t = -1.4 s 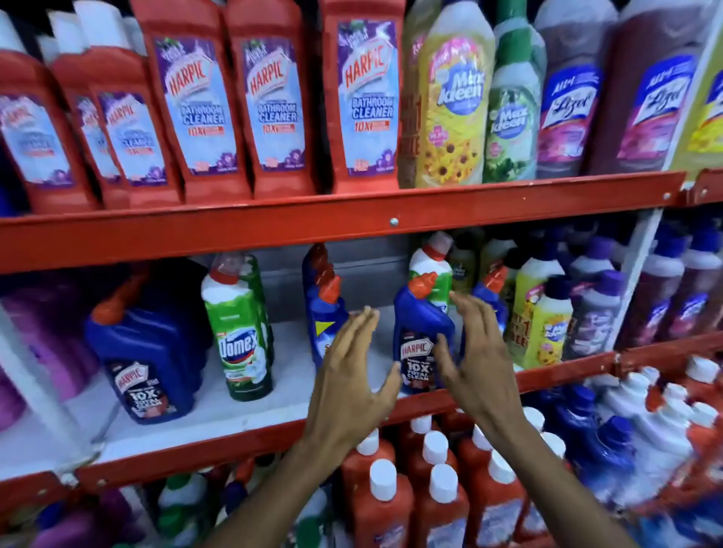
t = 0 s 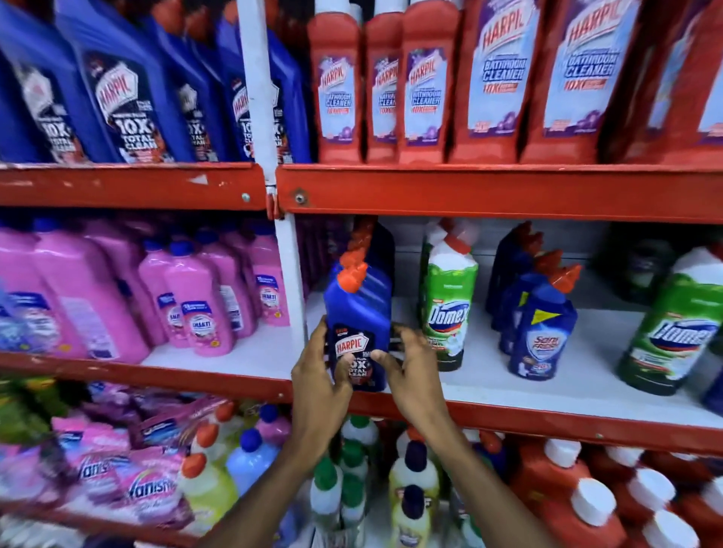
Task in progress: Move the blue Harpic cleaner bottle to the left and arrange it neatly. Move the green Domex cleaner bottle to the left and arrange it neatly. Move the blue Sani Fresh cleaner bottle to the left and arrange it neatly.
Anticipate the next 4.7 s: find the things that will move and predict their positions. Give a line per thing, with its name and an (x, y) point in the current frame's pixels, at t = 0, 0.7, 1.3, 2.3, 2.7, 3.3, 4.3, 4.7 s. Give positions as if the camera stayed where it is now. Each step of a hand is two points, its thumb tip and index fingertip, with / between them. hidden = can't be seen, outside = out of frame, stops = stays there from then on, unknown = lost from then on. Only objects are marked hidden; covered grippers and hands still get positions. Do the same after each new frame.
green Domex cleaner bottle: (678, 325) (678, 325) (678, 325) (485, 310) (454, 319) stops
blue Sani Fresh cleaner bottle: (715, 393) (715, 393) (715, 393) (715, 393) (715, 393) (715, 393) outside (572, 349)
left hand: (346, 351)/(329, 312) (494, 385)/(502, 326) (642, 373)/(629, 322) (472, 356)/(473, 316) (440, 363)/(436, 330) (594, 400)/(596, 335) (696, 385)/(683, 355) (547, 376)/(544, 353)
right hand: (372, 347)/(382, 329) (545, 390)/(569, 334) (681, 387)/(704, 354) (500, 359)/(503, 326) (469, 360)/(468, 335) (646, 401)/(674, 341) outside (582, 382)/(578, 359)

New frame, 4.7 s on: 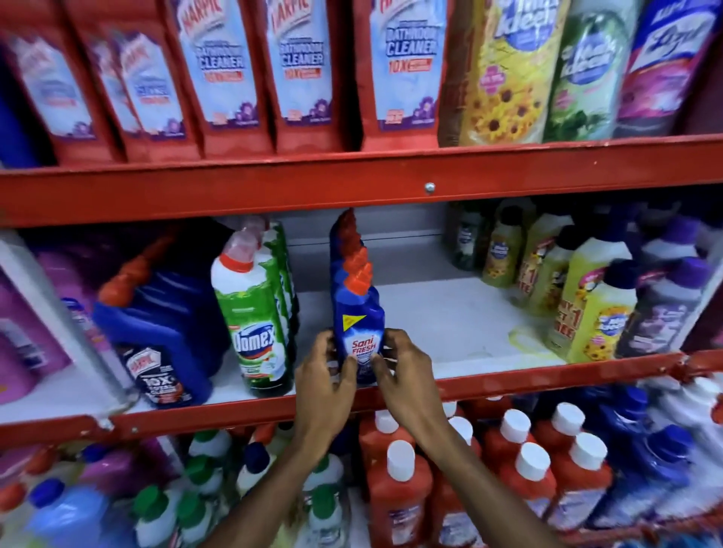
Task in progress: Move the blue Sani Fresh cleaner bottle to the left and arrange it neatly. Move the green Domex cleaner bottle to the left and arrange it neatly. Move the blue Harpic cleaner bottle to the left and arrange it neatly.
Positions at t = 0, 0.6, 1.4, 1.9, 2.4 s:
left hand: (350, 356)/(345, 335) (347, 361)/(335, 325) (247, 366)/(213, 336) (251, 365)/(241, 333) (148, 382)/(111, 351)
right hand: (378, 356)/(375, 335) (373, 361)/(366, 324) (277, 366)/(275, 331) (277, 361)/(285, 331) (191, 382)/(192, 349)

